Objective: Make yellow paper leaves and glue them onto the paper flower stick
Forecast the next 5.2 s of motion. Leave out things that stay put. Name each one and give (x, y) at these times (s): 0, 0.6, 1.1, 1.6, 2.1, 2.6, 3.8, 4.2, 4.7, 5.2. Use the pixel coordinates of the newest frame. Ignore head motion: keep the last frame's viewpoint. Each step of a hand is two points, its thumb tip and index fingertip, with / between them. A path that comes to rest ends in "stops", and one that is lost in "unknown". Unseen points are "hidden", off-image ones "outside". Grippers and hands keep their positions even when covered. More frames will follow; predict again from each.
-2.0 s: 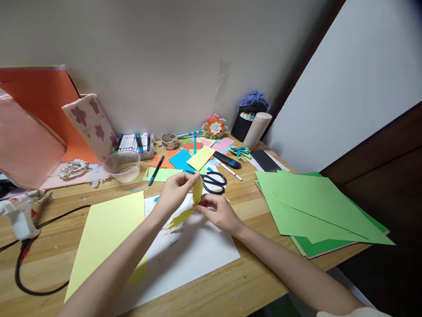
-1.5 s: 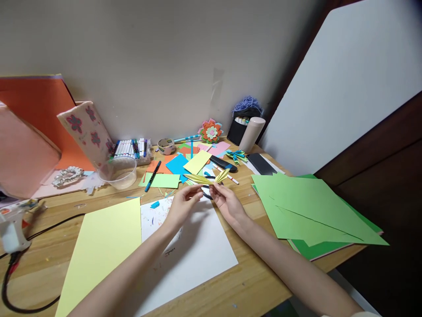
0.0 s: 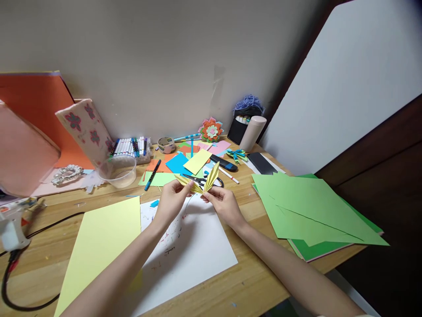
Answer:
yellow pleated paper leaf: (202, 187) (202, 187) (204, 185) (201, 186) (199, 185) (199, 186) (262, 169) (255, 174) stops
green paper bow: (237, 158) (237, 158) (237, 158) (237, 158) (237, 158) (237, 158) (237, 158) (237, 158) (236, 151) (210, 170)
blue paper bow: (236, 154) (236, 154) (236, 154) (236, 154) (236, 154) (236, 154) (236, 154) (236, 154) (237, 148) (209, 165)
left hand: (195, 181)/(193, 190) (193, 180)/(194, 187) (198, 185)/(196, 185) (206, 189)/(206, 195) (204, 189)/(202, 193) (203, 189)/(204, 193) (248, 174)/(242, 178) (220, 182)/(216, 188) (214, 184)/(211, 192) (202, 169)/(207, 173)
right hand: (204, 192)/(201, 195) (204, 194)/(202, 194) (206, 190)/(204, 190) (205, 191)/(202, 190) (207, 187)/(204, 187) (206, 189)/(204, 189) (276, 165)/(282, 162) (242, 152)/(244, 151) (242, 154)/(243, 156) (219, 172)/(219, 170)

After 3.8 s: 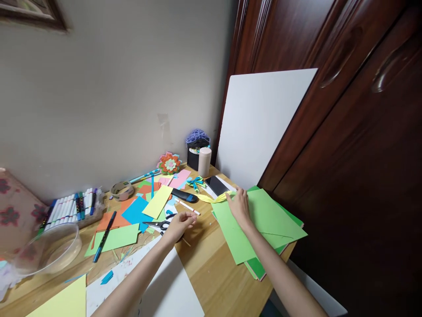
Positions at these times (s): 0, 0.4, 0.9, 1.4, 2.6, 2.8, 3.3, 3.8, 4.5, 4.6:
green paper bow: (196, 185) (196, 185) (195, 183) (166, 219) outside outside outside hidden hidden hidden
blue paper bow: (195, 182) (195, 182) (195, 180) (165, 213) (69, 297) (113, 276) (121, 277) stops
left hand: (199, 216)/(197, 218) (176, 233)/(175, 237) (170, 237)/(169, 243) (154, 226)/(163, 225) outside outside outside unknown
right hand: (225, 193)/(230, 188) (200, 182)/(202, 180) (200, 185)/(202, 186) (175, 220)/(176, 214) (65, 303)/(74, 282) (106, 275)/(116, 256) outside outside unknown

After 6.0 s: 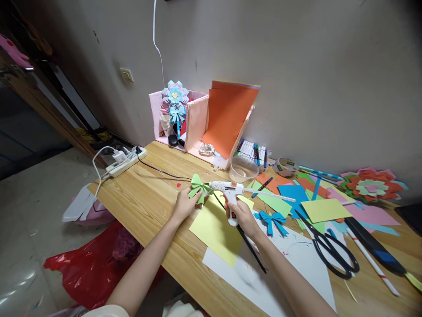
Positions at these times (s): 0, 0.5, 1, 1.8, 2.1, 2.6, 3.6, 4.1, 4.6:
green paper bow: (198, 188) (199, 188) (186, 182) (152, 197) (180, 195) (239, 185) outside (252, 193) (245, 191)
blue paper bow: (272, 221) (272, 221) (272, 221) (272, 221) (272, 221) (272, 221) (272, 221) (272, 221) (287, 213)
white hot glue gun: (229, 193) (228, 193) (232, 185) (179, 161) stops
large yellow paper sheet: (219, 227) (219, 227) (219, 227) (219, 227) (219, 220) (258, 208) outside stops
left hand: (202, 192)/(201, 188) (201, 192)/(201, 189) (188, 187)/(186, 185) (155, 203)/(154, 200) (184, 202)/(182, 198) (247, 196)/(237, 186) outside (258, 201)/(251, 198) (250, 199)/(245, 196)
right hand: (228, 201)/(226, 210) (227, 201)/(227, 211) (228, 190)/(226, 205) (170, 174)/(178, 168) (219, 197)/(224, 182) (287, 187)/(284, 189) outside (292, 216)/(292, 215) (296, 213)/(301, 219)

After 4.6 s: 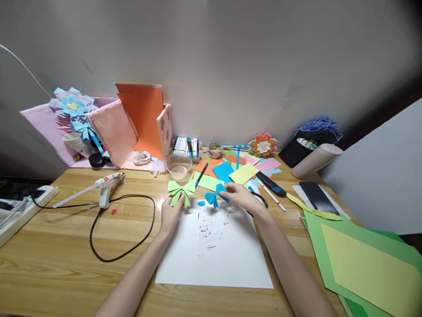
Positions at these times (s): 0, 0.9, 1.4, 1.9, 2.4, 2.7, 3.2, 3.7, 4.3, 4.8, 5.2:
green paper bow: (181, 191) (184, 197) (185, 198) (186, 200) (187, 201) (188, 204) (190, 205) (187, 201) (190, 200) (187, 202) (184, 201)
blue paper bow: (216, 195) (193, 199) (195, 200) (196, 203) (198, 204) (198, 205) (199, 205) (198, 203) (200, 204) (198, 205) (194, 204)
left hand: (185, 197)/(184, 195) (192, 205)/(191, 202) (194, 206)/(192, 203) (195, 207)/(193, 205) (196, 209)/(194, 209) (196, 210)/(195, 211) (197, 213)/(196, 212) (198, 211)/(196, 207) (197, 206)/(197, 200) (196, 206)/(195, 204) (193, 205)/(192, 202)
right hand: (219, 193)/(225, 195) (199, 200)/(203, 199) (200, 199)/(205, 199) (202, 201)/(205, 201) (203, 203)/(203, 203) (202, 203)/(206, 207) (202, 203)/(204, 208) (201, 201)/(209, 187) (204, 201)/(203, 197) (200, 204)/(201, 206) (202, 202)/(205, 198)

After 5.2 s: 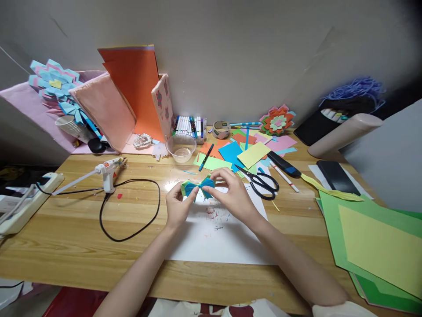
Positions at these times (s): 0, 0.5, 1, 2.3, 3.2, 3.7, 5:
left hand: (198, 189)/(196, 186) (200, 190)/(196, 190) (200, 191)/(191, 180) (200, 193)/(186, 184) (200, 190)/(188, 180) (195, 186)/(180, 180) (199, 190)/(196, 185)

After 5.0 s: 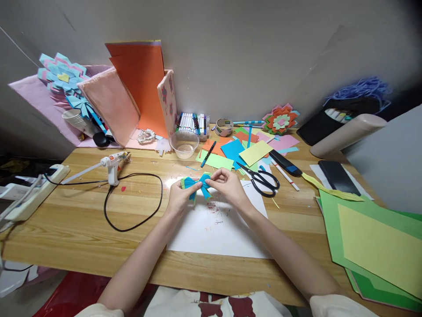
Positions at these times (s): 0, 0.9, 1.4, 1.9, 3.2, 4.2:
green paper bow: (187, 183) (190, 178) (259, 145) (306, 126) (271, 106) (309, 144)
blue paper bow: (198, 185) (200, 182) (272, 150) (318, 133) (285, 113) (311, 140)
orange paper flower on blue stick: (281, 120) (281, 120) (281, 120) (284, 115) (304, 60) (239, 123)
left hand: (202, 184)/(199, 179) (201, 182)/(195, 170) (232, 145)/(233, 146) (257, 118)/(254, 115) (288, 140)/(282, 144) (233, 175)/(227, 175)
right hand: (206, 180)/(213, 179) (209, 178)/(212, 173) (296, 146)/(295, 143) (354, 130)/(346, 130) (325, 99)/(320, 97) unknown

